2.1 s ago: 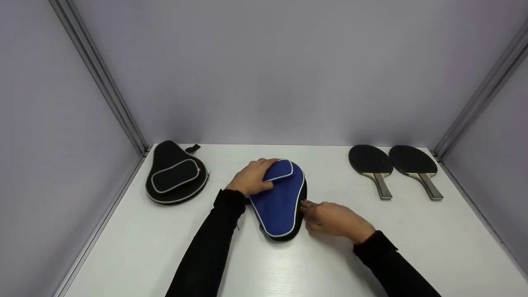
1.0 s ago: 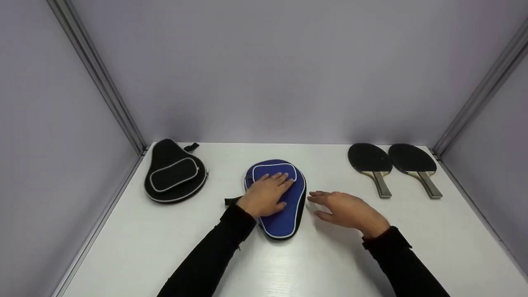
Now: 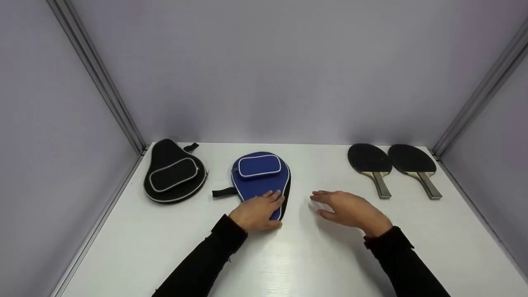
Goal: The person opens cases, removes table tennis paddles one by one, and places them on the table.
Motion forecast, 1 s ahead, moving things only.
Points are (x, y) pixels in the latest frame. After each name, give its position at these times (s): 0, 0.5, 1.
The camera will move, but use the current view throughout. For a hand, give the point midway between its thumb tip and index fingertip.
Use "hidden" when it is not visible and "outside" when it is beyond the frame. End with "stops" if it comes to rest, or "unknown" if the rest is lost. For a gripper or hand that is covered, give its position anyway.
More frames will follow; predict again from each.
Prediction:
blue paddle case: (262, 185) (248, 175) (232, 172)
left hand: (283, 209) (268, 195) (252, 189)

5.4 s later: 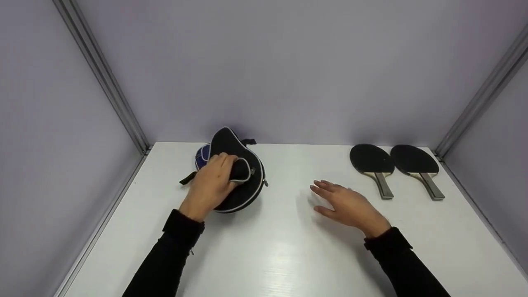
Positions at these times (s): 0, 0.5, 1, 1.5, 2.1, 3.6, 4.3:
black paddle case: (233, 172) (256, 185) (267, 196) (272, 201) (272, 202) (291, 197) (290, 192)
left hand: (238, 169) (263, 182) (280, 195) (286, 199) (269, 188) unknown
right hand: (314, 196) (313, 194) (315, 199) (310, 215) (310, 223) (335, 204) (332, 215)

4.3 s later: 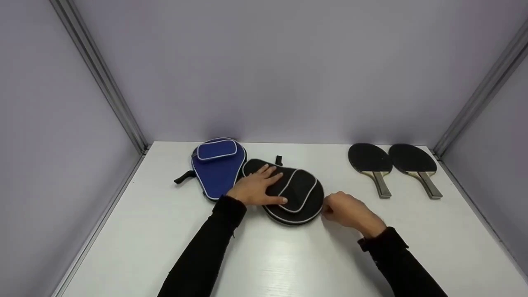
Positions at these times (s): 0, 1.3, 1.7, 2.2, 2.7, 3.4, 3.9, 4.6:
black paddle case: (286, 191) (291, 193) (293, 194) (297, 198) (296, 197) (292, 187) stops
left hand: (284, 185) (283, 187) (280, 195) (280, 209) (278, 207) (278, 197) stops
right hand: (328, 214) (335, 211) (336, 205) (339, 197) (339, 196) (331, 199) (321, 203) (308, 207)

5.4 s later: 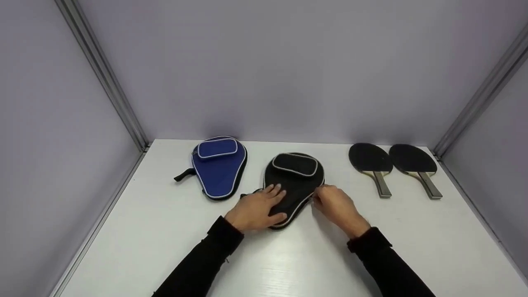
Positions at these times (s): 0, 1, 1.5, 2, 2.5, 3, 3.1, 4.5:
black paddle case: (290, 187) (287, 200) (287, 201) (287, 202) (286, 200) (284, 192) (283, 190) (282, 185)
left hand: (286, 201) (302, 233) (298, 212) (298, 210) unknown
right hand: (319, 200) (322, 197) (323, 199) (323, 200) (324, 201) (325, 201) (325, 202) (327, 217)

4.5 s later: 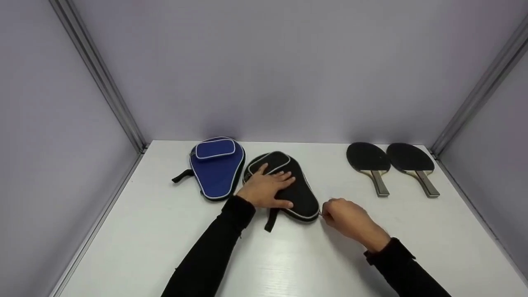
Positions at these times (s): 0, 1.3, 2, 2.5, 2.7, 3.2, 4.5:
black paddle case: (280, 185) (280, 181) (283, 195) (282, 206) (280, 205) (279, 204) (274, 204)
left hand: (294, 190) (297, 186) (296, 201) (289, 215) (290, 216) (303, 233) (280, 227)
right hand: (325, 217) (304, 218) (317, 199) (324, 199) (324, 198) (324, 199) (309, 219)

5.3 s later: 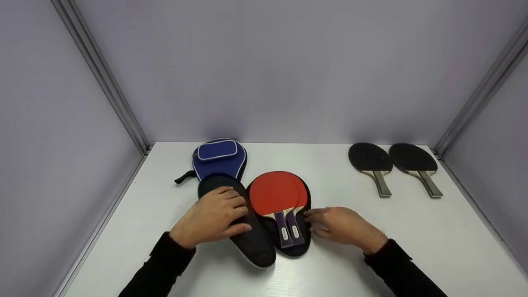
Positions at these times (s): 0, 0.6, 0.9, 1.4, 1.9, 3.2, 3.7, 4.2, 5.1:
red table tennis paddle: (275, 200) (275, 200) (275, 200) (273, 201) (273, 199) (293, 168) (309, 160) (321, 160) (326, 162)
right hand: (309, 222) (304, 220) (289, 229) (280, 236) (278, 231) (311, 179) (324, 171) (334, 171) (333, 176)

